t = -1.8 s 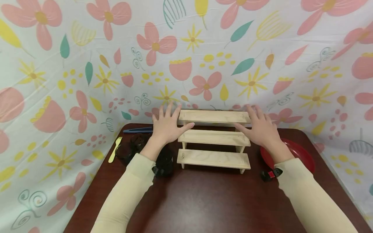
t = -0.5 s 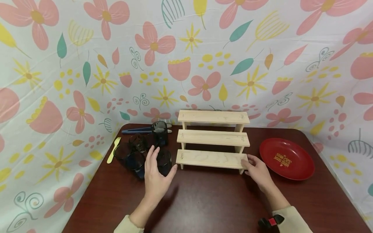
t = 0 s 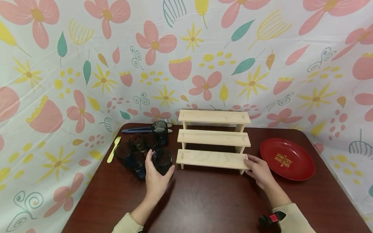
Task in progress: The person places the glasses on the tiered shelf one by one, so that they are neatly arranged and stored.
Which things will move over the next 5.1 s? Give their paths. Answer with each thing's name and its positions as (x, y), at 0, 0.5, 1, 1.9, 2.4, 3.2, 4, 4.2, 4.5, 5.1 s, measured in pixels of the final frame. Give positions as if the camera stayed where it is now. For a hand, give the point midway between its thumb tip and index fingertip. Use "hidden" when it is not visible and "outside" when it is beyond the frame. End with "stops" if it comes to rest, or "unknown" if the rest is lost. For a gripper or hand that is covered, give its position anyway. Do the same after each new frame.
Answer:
tall blue-gray tumbler: (163, 161) (164, 162) (166, 162) (188, 144) (219, 119) (238, 102) stops
left hand: (169, 158) (171, 161) (173, 162) (195, 145) (226, 119) (245, 99) (242, 99) (238, 104) (223, 122) (175, 149)

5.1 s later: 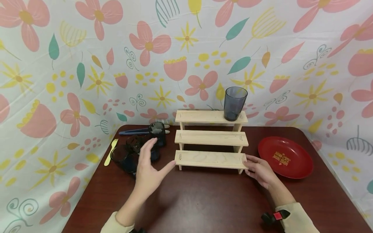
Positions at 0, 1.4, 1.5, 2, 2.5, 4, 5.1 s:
tall blue-gray tumbler: (132, 168) (134, 167) (134, 167) (134, 166) (137, 168) (177, 124) (194, 103)
left hand: (172, 150) (140, 168) (140, 167) (141, 166) (143, 168) (183, 121) (200, 98)

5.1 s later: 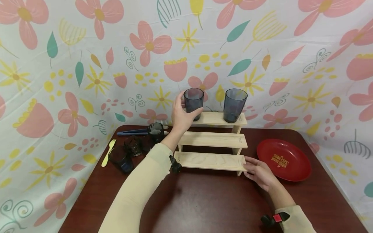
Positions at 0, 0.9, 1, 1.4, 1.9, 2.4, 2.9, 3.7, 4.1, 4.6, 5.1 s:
smoky gray glass: (121, 160) (121, 160) (121, 160) (121, 160) (121, 160) (121, 160) (121, 159) (114, 156) (121, 151) (159, 146) (199, 136)
left hand: (200, 99) (194, 106) (192, 110) (172, 128) (132, 146) (124, 155) (126, 157) (119, 154) (127, 149) (165, 143) (207, 134)

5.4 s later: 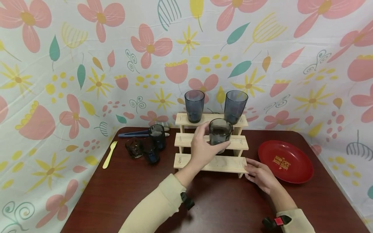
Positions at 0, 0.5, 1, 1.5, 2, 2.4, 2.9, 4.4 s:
smoky gray glass: (220, 135) (232, 132) (236, 132) stops
left hand: (227, 132) (240, 128) (242, 128) (236, 130) (211, 139) (180, 145) (157, 149) (157, 149)

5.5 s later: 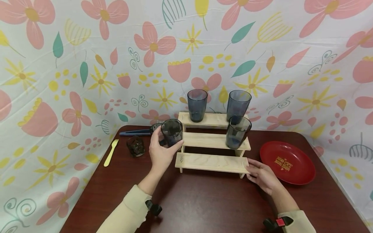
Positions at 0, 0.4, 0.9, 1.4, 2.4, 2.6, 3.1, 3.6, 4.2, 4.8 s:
smoky gray glass: (173, 133) (190, 129) (197, 129) stops
left hand: (179, 133) (196, 127) (202, 126) (201, 129) (156, 135) (143, 134) (139, 142) (140, 143) (143, 143) (146, 144)

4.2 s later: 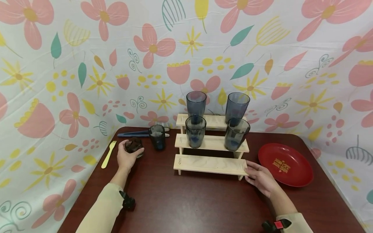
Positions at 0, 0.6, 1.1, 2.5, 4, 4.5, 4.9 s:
short faceted smoky glass: (133, 147) (136, 149) (155, 153) (234, 162) stops
left hand: (142, 145) (144, 145) (164, 150) (243, 161) (206, 165) (165, 144) (161, 134)

